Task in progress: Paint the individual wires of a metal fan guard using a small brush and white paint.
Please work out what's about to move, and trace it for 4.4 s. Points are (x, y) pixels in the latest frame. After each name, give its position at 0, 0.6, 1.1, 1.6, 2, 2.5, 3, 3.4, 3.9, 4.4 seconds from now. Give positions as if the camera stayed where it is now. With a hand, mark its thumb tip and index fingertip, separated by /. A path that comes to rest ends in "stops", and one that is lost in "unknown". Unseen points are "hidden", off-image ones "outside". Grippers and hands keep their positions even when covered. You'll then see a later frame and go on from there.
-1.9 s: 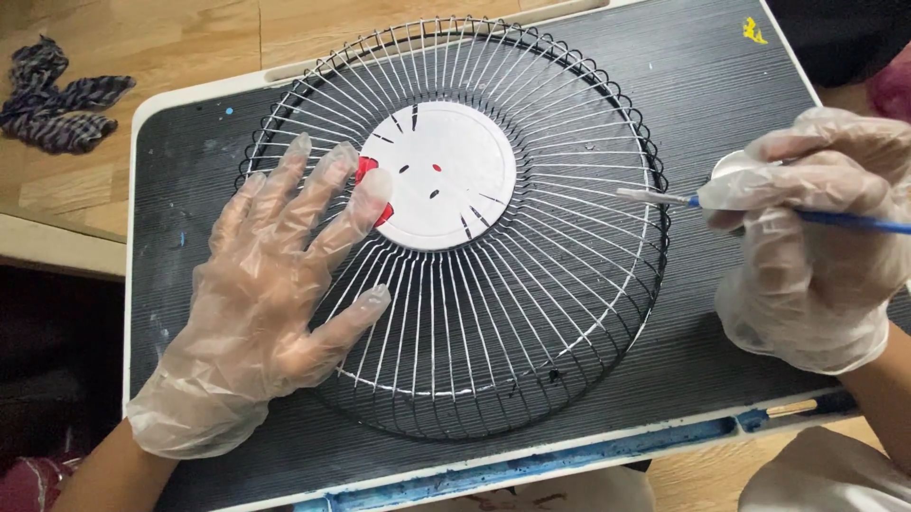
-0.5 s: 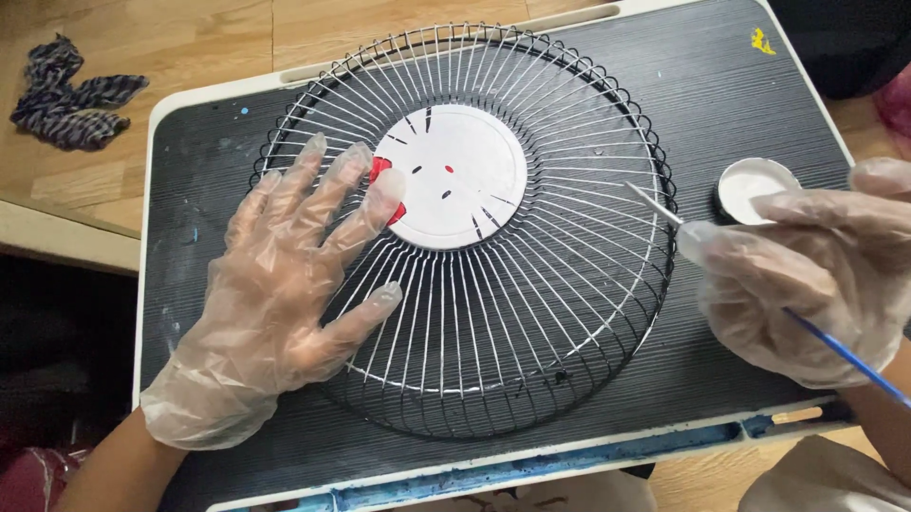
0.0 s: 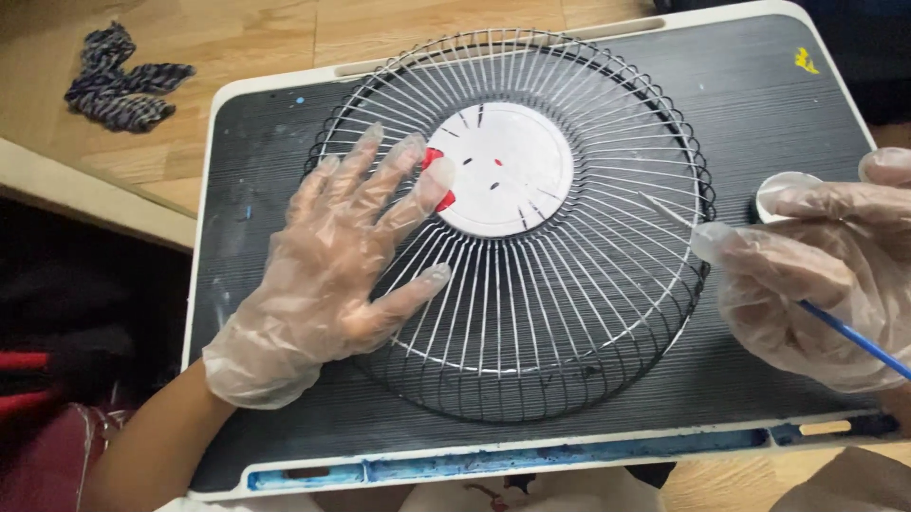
small blue paintbrush: (800, 302) (730, 225) (775, 67) (810, 191) (816, 202) (824, 216) (813, 211) (841, 208) (820, 234) (823, 281)
right hand: (757, 233)/(714, 241) (658, 176)/(626, 141) (733, 65)/(726, 72) (797, 188)/(734, 178) (823, 192)/(762, 181) (802, 205)/(764, 191) (774, 201)/(730, 186) (802, 199)/(779, 181) (761, 220)/(720, 202) (762, 245)/(743, 226)

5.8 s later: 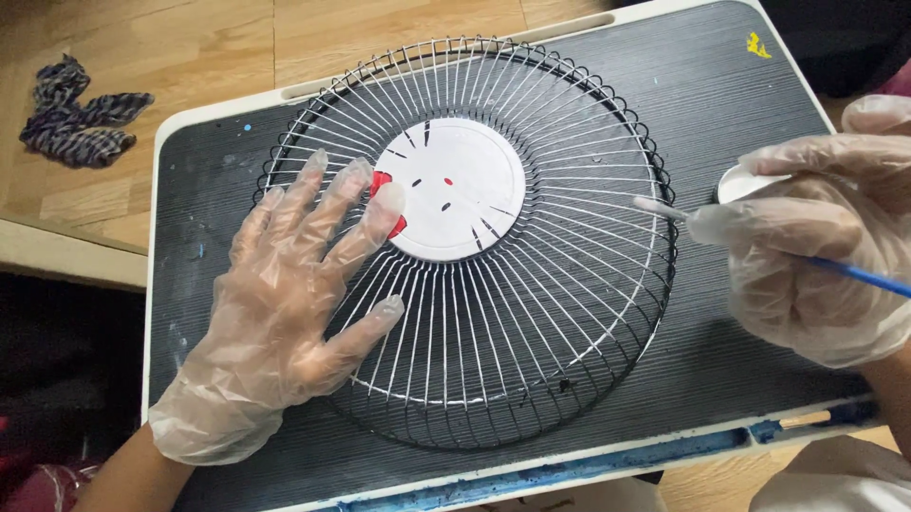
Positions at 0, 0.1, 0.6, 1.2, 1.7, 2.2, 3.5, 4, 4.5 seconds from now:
small blue paintbrush: (801, 257) (792, 258) (778, 236) (790, 243) (829, 242) (803, 237) (777, 282) (758, 322) (751, 359)
right hand: (750, 237)/(723, 213) (746, 214)/(700, 214) (722, 220)/(668, 209) (726, 228)/(680, 210) (764, 221)/(708, 205) (735, 214)/(710, 190) (691, 253)/(680, 218) (675, 278)/(654, 234) (671, 297)/(648, 270)

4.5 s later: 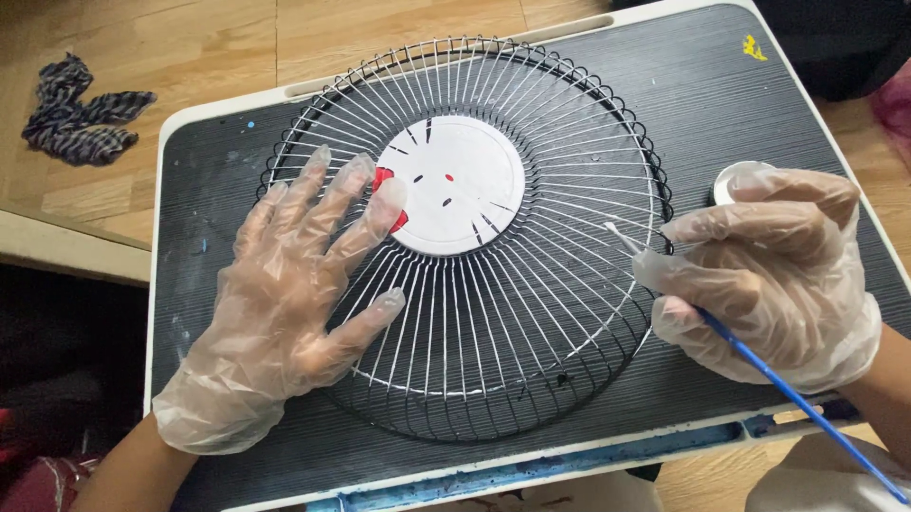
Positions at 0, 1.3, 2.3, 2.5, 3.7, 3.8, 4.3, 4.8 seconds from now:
small blue paintbrush: (743, 350) (772, 271) (776, 242) (765, 238) (767, 289) (768, 294) (764, 341) (707, 432)
right hand: (665, 290)/(644, 264) (698, 251)/(686, 230) (719, 228)/(695, 216) (693, 230)/(690, 221) (708, 262)/(660, 238) (717, 264)/(664, 240) (697, 306)/(654, 274) (656, 397)/(608, 357)

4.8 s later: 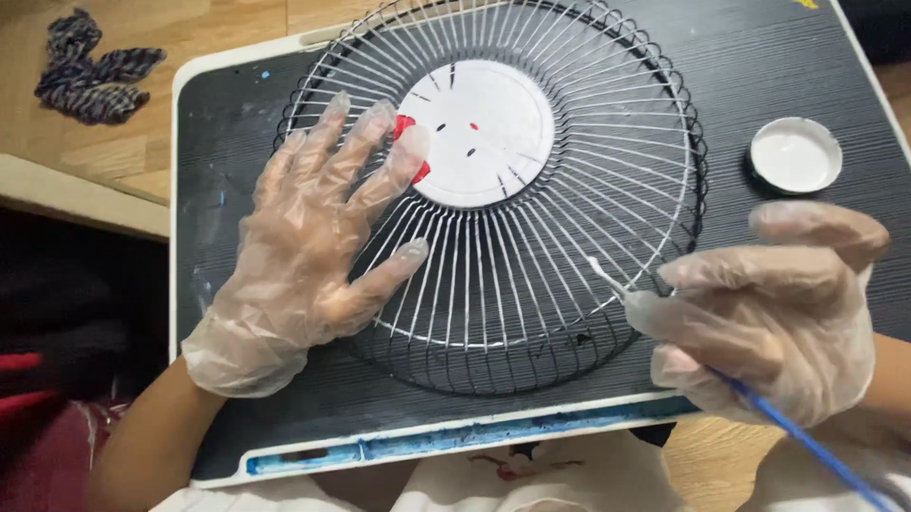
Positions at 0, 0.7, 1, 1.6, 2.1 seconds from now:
small blue paintbrush: (737, 387) (643, 443) (673, 463) (763, 237) (830, 144)
right hand: (686, 351)/(635, 312) (650, 463)/(644, 449) (731, 399)/(651, 436) (797, 207)/(712, 229) (854, 110)/(783, 141)

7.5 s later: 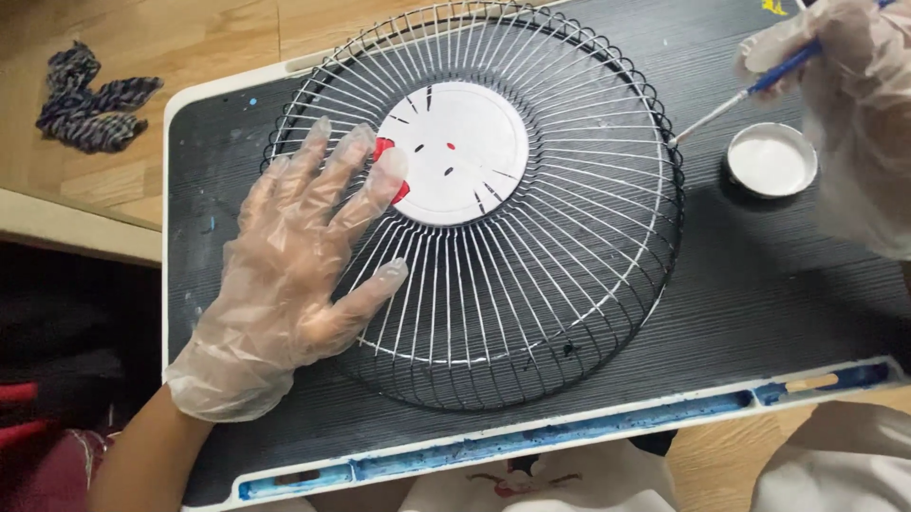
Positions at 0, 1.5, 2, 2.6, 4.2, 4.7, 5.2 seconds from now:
small blue paintbrush: (797, 58) (732, 178) (676, 225) (612, 279) (716, 157) (743, 168) (731, 185)
round wire fan guard with cat face: (464, 192) (464, 192) (464, 192) (464, 192) (464, 192) (466, 214) (432, 206)
left hand: (400, 272)/(393, 169) (401, 271)/(393, 169) (403, 272)/(390, 166) (407, 271)/(390, 168) (322, 174)/(241, 102) (369, 276)/(288, 111) (397, 235)/(203, 129)
right hand: (831, 4)/(787, 54) (767, 165)/(781, 140) (684, 210)/(671, 206) (647, 270)/(599, 251) (530, 498)/(575, 498) (788, 373)/(821, 384) (763, 236)/(825, 306)

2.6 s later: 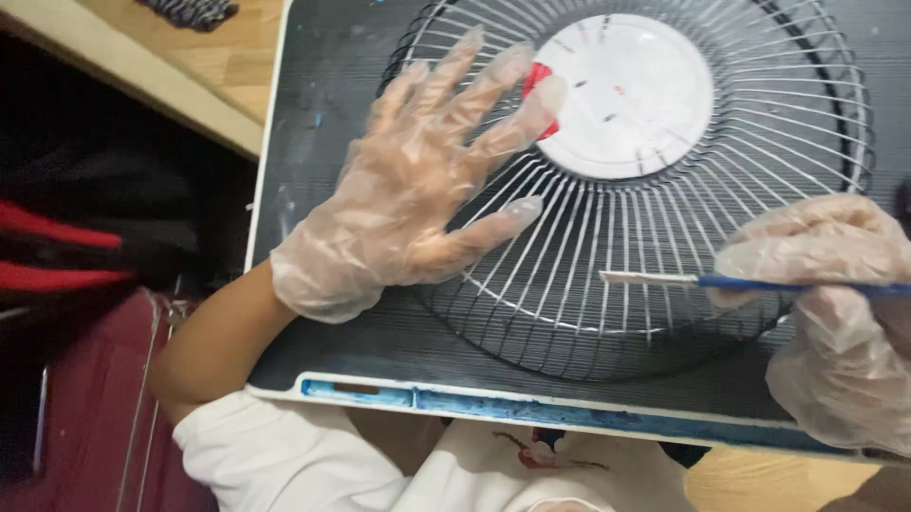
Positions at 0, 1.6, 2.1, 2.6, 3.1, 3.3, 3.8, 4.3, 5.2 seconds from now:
small blue paintbrush: (769, 286) (860, 188) (856, 210) (859, 224) (805, 262) (801, 273) (813, 251) (790, 269) (830, 348)
round wire fan guard with cat face: (621, 148) (621, 148) (606, 174) (577, 155) (578, 153) (590, 162) stops
left hand: (529, 217)/(550, 99) (473, 86)/outside (490, 212)/(454, 4) (532, 176)/outside (487, 115)/(508, 36) (515, 150)/(523, 48) (520, 168)/(527, 61) stops
right hand: (826, 287)/(760, 252) (535, 472)/(582, 486) (828, 432)/(857, 452) (878, 287)/outside (902, 266)/(773, 257) (843, 286)/(783, 250) (849, 284)/(784, 240) (847, 249)/(759, 261) (877, 281)/(840, 297)

